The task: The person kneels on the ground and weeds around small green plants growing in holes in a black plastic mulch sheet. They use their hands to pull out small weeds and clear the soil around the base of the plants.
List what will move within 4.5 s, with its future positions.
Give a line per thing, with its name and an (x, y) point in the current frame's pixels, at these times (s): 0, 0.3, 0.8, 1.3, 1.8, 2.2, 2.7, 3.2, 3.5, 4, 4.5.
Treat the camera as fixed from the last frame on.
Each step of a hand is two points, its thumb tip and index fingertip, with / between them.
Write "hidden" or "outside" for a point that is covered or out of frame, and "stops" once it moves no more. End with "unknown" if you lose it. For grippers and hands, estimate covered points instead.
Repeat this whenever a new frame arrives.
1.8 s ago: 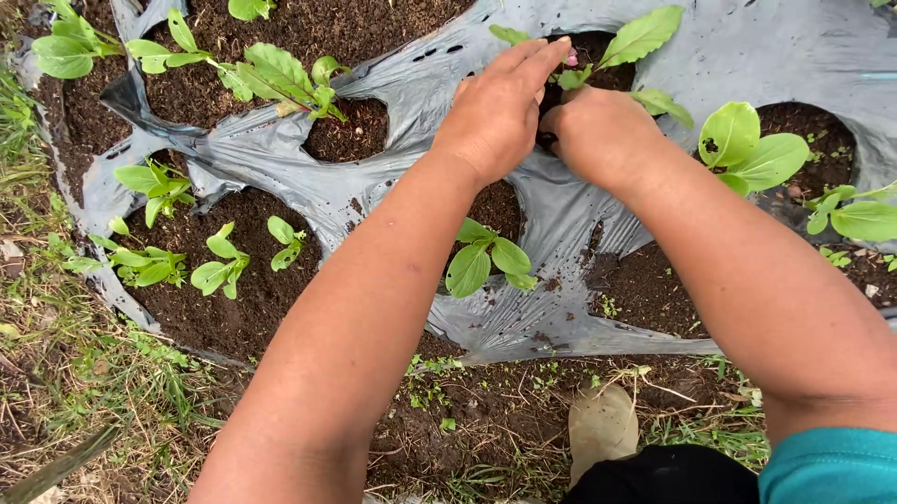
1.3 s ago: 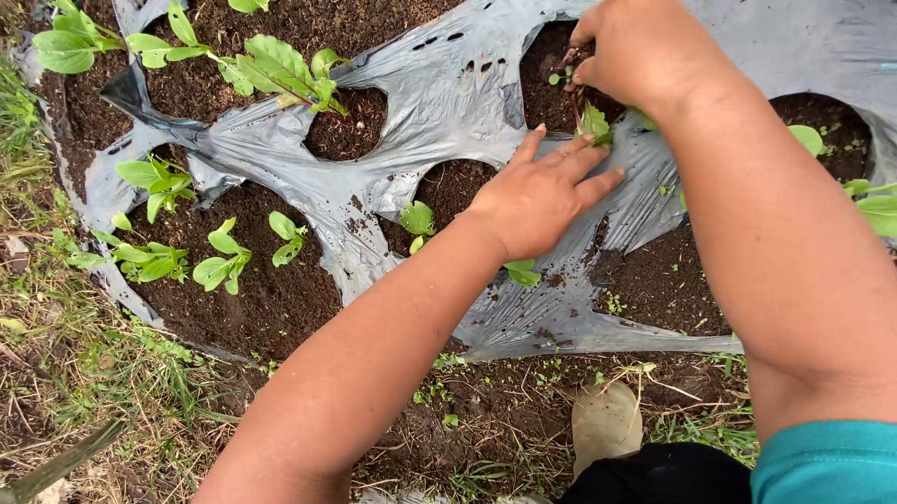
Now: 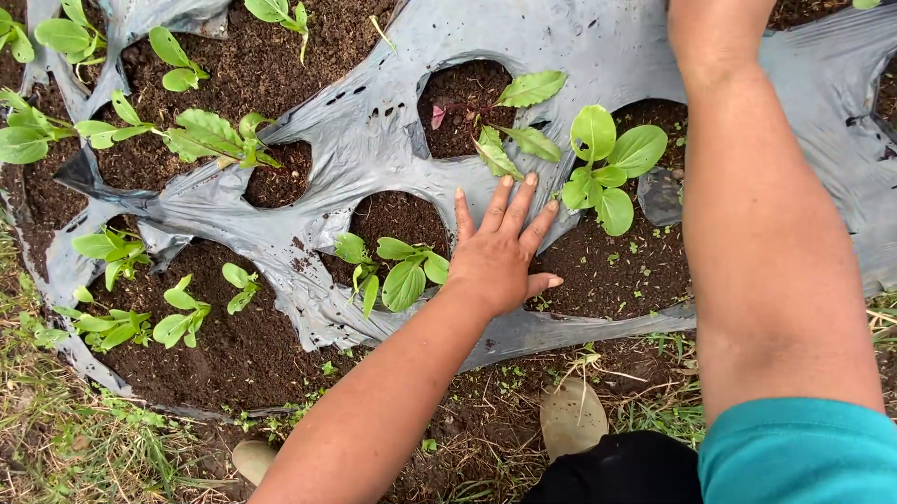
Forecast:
left hand: (559, 280)/(550, 206) (593, 283)/(563, 177) (592, 280)/(574, 181) (589, 278)/(573, 172) (587, 297)/(575, 179) (592, 294)/(578, 176) (591, 287)/(575, 172) stops
right hand: (707, 3)/outside (754, 82)/(763, 65) (677, 178)/(698, 111) (684, 159)/(673, 149) (669, 162)/(663, 158) (670, 162)/(663, 158) (664, 158)/(657, 135) (628, 155)/(623, 144) (613, 156)/(617, 123) (663, 165)/(661, 138) (698, 173)/(694, 143)

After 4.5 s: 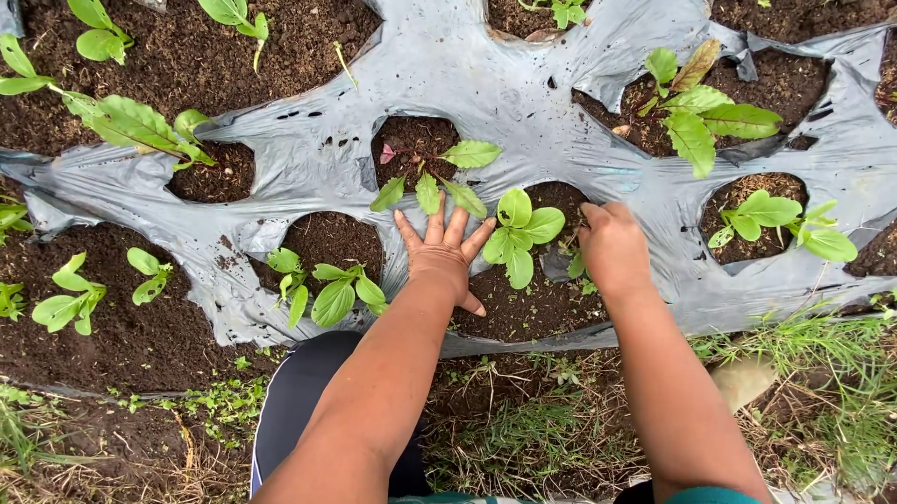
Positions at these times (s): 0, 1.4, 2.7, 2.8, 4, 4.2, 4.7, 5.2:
left hand: (485, 315)/(490, 221) (480, 316)/(486, 221) (574, 283)/(557, 261) (567, 273)/(558, 264) (571, 255)/(576, 257) (602, 234)/(606, 230) (587, 234)/(597, 232) (571, 269)/(578, 254)
right hand: (580, 232)/(582, 208) (617, 303)/(636, 302) (596, 263)/(600, 253) (601, 269)/(602, 257) (598, 312)/(585, 301) (607, 283)/(597, 270) (589, 271)/(583, 268) (565, 290)/(563, 280)

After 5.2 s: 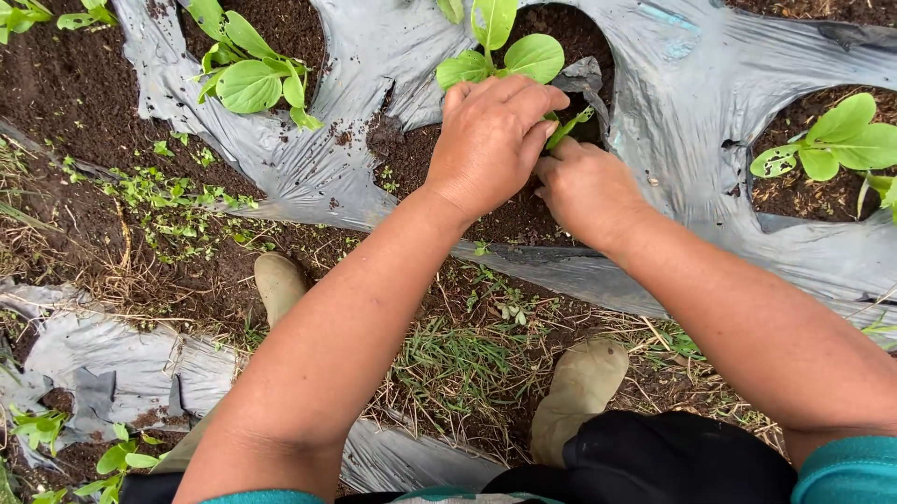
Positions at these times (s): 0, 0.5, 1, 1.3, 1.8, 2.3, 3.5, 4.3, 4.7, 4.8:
left hand: (548, 128)/(563, 105) (458, 170)/(463, 153) (453, 168)/(457, 147) (438, 154)/(452, 135) (446, 157)/(447, 127) (450, 158)/(449, 126) (527, 133)/(549, 67) (504, 111)/(521, 47) (513, 205)/(525, 171) (512, 200)/(518, 172)
right hand: (546, 192)/(549, 179) (522, 192)/(521, 172) (497, 192)/(496, 179) (470, 190)/(465, 167) (486, 249)/(475, 224) (544, 236)/(504, 222) (564, 202)/(562, 173) (548, 83)/(535, 66) (474, 93)/(485, 65) (488, 89)/(483, 74)

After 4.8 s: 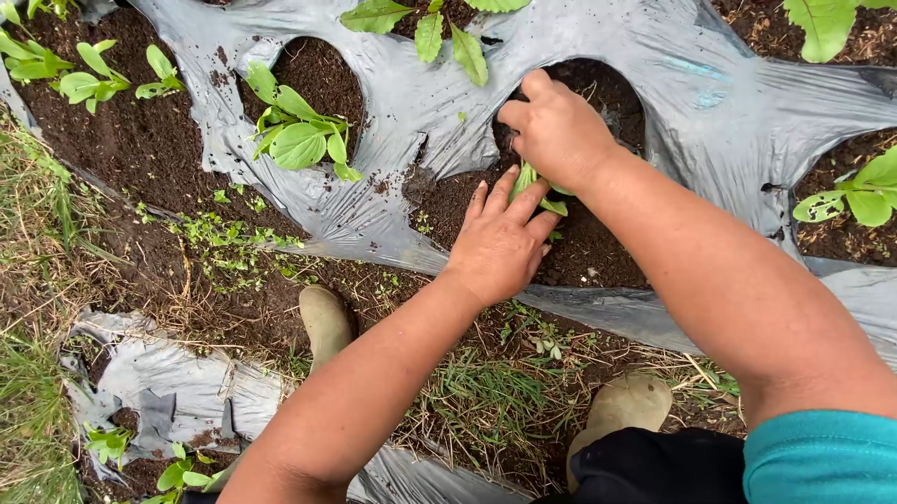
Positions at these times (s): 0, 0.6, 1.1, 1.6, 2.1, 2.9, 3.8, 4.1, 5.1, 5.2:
left hand: (545, 247)/(551, 220) (526, 125)/(523, 96) (567, 162)/(566, 116) (603, 213)/(608, 179) (799, 80)/(789, 47) (694, 143)/(759, 99) outside outside (857, 193)/outside (863, 262)/outside
right hand: (520, 139)/(515, 125) (543, 239)/(524, 178) (561, 338)/(539, 312) (741, 145)/(741, 129) (824, 34)/(864, 6) outside (712, 31)/outside (825, 35)/(783, 8) outside outside

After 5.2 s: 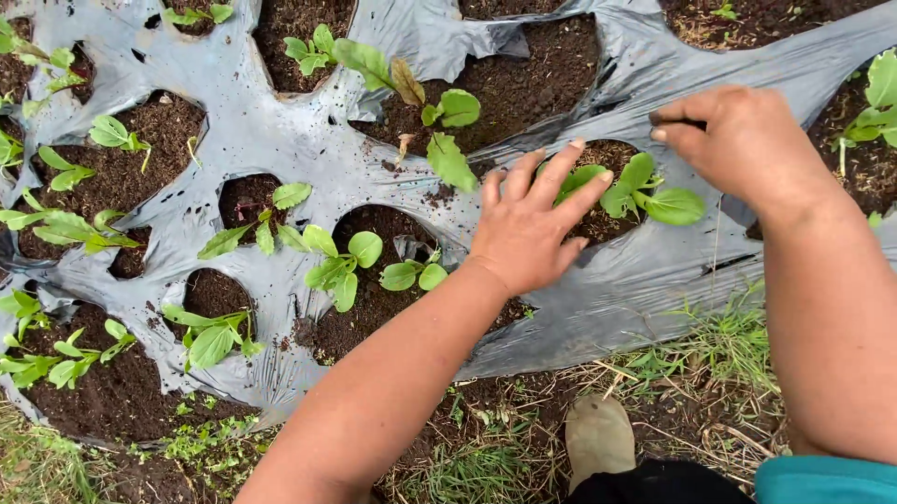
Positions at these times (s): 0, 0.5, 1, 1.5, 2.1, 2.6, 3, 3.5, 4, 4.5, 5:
left hand: (582, 246)/(605, 173) (600, 295)/(607, 241) (602, 298)/(611, 237) (600, 301)/(605, 239) (601, 297)/(594, 249) (604, 298)/(608, 230) (604, 292)/(605, 238) (531, 201)/(537, 198) (546, 150)/(552, 138) (608, 208)/(622, 173) (558, 203)/(557, 209)
right hand: (662, 123)/(657, 108) (576, 176)/(581, 140) (532, 117)/(549, 127) (566, 183)/(584, 163) (533, 183)/(539, 156) (544, 159)/(556, 151) (533, 170)/(544, 173) (582, 187)/(573, 173) (592, 175)/(576, 176) (654, 235)/(634, 233) (648, 186)/(638, 182)

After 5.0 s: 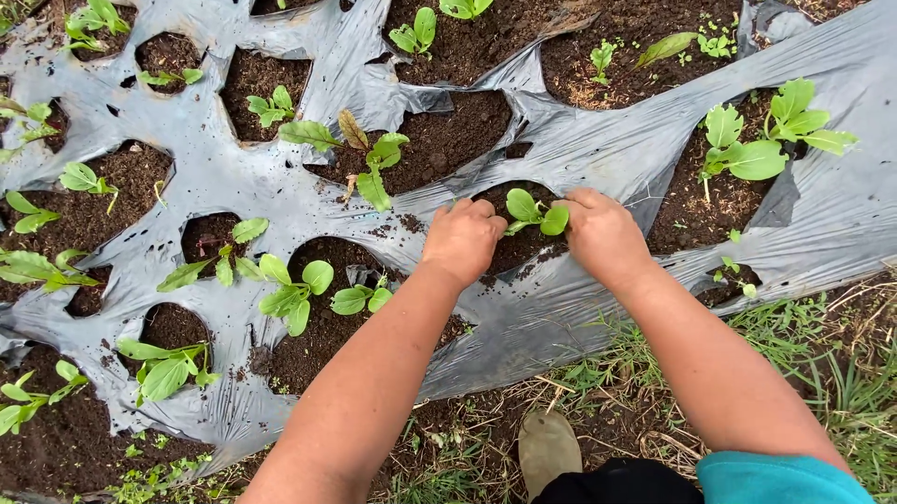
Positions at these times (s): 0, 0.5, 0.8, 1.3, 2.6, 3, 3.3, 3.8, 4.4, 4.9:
left hand: (491, 234)/(491, 239) (483, 252)/(481, 233) (478, 206)/(466, 182) (497, 167)/(450, 155) (509, 175)/(442, 168) (514, 174)/(443, 167) (508, 179)/(439, 172) (570, 139)/(503, 129) outside/(822, 82) (811, 102)/(743, 66)
right hand: (565, 218)/(558, 214) (649, 214)/(650, 202) (669, 196)/(674, 191) (660, 194)/(665, 187) (655, 258)/(659, 232) (733, 225)/(732, 212) (733, 236)/(723, 221) (700, 225)/(693, 225) outside (741, 40)/outside

